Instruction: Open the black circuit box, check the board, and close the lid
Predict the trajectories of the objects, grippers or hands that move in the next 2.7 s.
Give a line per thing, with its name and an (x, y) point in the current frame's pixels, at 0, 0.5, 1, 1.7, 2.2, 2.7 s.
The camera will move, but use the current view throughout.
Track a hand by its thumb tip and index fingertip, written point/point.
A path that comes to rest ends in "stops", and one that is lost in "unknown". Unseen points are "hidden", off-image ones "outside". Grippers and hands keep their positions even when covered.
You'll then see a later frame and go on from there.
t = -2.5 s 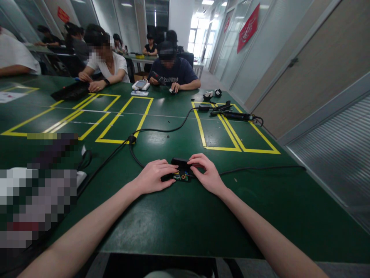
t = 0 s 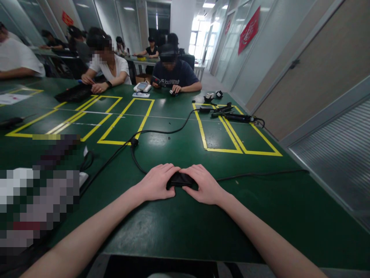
left hand: (172, 187)/(180, 172) (171, 183)/(180, 172) (174, 183)/(183, 172) (176, 185)/(178, 178) (178, 186)/(178, 180) (184, 188)/(179, 181)
right hand: (183, 187)/(178, 175) (182, 184)/(179, 172) (186, 170)/(182, 176) (180, 188)/(180, 175) (179, 189)/(182, 178) (181, 190)/(184, 181)

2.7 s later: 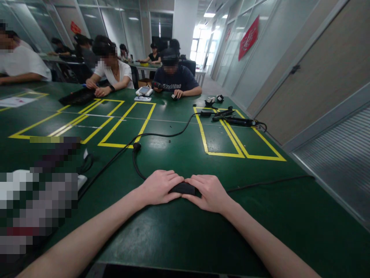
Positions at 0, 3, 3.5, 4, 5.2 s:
black circuit box lid: (185, 188) hidden hidden (265, 156) (259, 153)
black circuit box base: (185, 192) hidden hidden (262, 163) (255, 160)

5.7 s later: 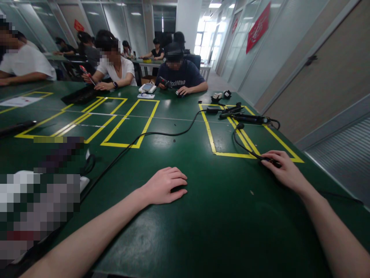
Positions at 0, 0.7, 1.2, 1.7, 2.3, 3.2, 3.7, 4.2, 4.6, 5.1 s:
black circuit box lid: (273, 153) (275, 154) (274, 155) (272, 154) (195, 167) (177, 167) stops
black circuit box base: (269, 162) (269, 164) (269, 165) (269, 164) (194, 187) (177, 197) stops
green circuit board with black power cord: hidden hidden hidden hidden hidden (189, 179) (185, 182) (183, 180) (178, 183) (179, 182)
left hand: (187, 191)/(187, 188) (187, 191)/(187, 188) (187, 191)/(187, 188) (187, 191)/(187, 189) (188, 191)/(191, 180) (181, 187)/(183, 174) (182, 189)/(185, 176) (171, 182)/(167, 181) (163, 183)/(160, 183) (161, 188)/(159, 187)
right hand: (262, 159)/(259, 158) (268, 158)/(266, 158) (274, 158)/(272, 160) (263, 158)/(266, 163) (194, 178)/(193, 179) (203, 178)/(204, 181) (198, 183)/(199, 184) (196, 180)/(197, 181) (193, 183)/(195, 184) (192, 180)/(192, 179)

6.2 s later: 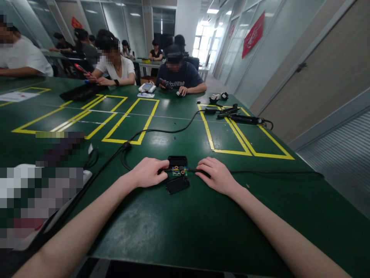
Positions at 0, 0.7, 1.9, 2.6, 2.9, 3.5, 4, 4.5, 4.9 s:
black circuit box lid: (177, 161) (177, 161) (177, 161) (177, 161) (177, 161) (179, 162) (184, 165) stops
black circuit box base: (177, 185) (177, 185) (181, 178) stops
green circuit board with black power cord: (179, 171) (180, 180) (182, 175) stops
left hand: (164, 173)/(163, 174) (170, 189)/(154, 184) (167, 169)/(161, 176) (172, 168)/(168, 175) (174, 167)/(167, 173) (177, 171)/(173, 160) (178, 175)/(177, 170) (177, 175)/(174, 172) (176, 174)/(174, 173)
right hand: (195, 172)/(195, 172) (196, 179)/(193, 178) (196, 172)/(199, 179) (196, 170)/(201, 179) (196, 169)/(201, 180) (196, 170)/(185, 164) (194, 169)/(192, 171) (193, 170)/(186, 163) (193, 169)/(186, 164)

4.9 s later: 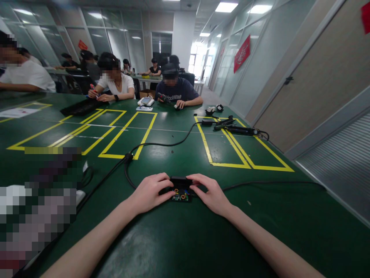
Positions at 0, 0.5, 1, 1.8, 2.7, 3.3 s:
black circuit box lid: (181, 183) (181, 184) (181, 195) (181, 192) (183, 192) (187, 194)
left hand: (174, 191)/(173, 190) (173, 193)/(172, 193) (174, 206)/(177, 192) (179, 200)/(177, 192) (182, 200)/(186, 188) (181, 198)/(189, 184)
right hand: (192, 185)/(185, 180) (191, 188)/(186, 184) (189, 205)/(185, 199) (185, 200)/(182, 192) (186, 200)/(183, 191) (188, 198)/(182, 190)

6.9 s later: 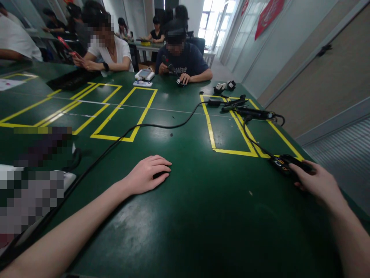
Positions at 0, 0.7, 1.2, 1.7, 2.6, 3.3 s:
black circuit box lid: (291, 161) (290, 160) (216, 165) (179, 176) (181, 166) (184, 170)
black circuit box base: (282, 170) (278, 165) (210, 179) (177, 197) stops
green circuit board with black power cord: (281, 164) (286, 162) (216, 172) (180, 186) (178, 180) (180, 183)
left hand: (169, 174)/(171, 174) (169, 174)/(172, 174) (172, 179)/(177, 166) (177, 192)/(173, 181) (175, 193)/(175, 174) (172, 179)/(176, 172)
right hand: (285, 161)/(298, 160) (282, 163)/(286, 163) (214, 177)/(211, 169) (178, 190)/(173, 179) (184, 182)/(177, 175) (183, 195)/(179, 179)

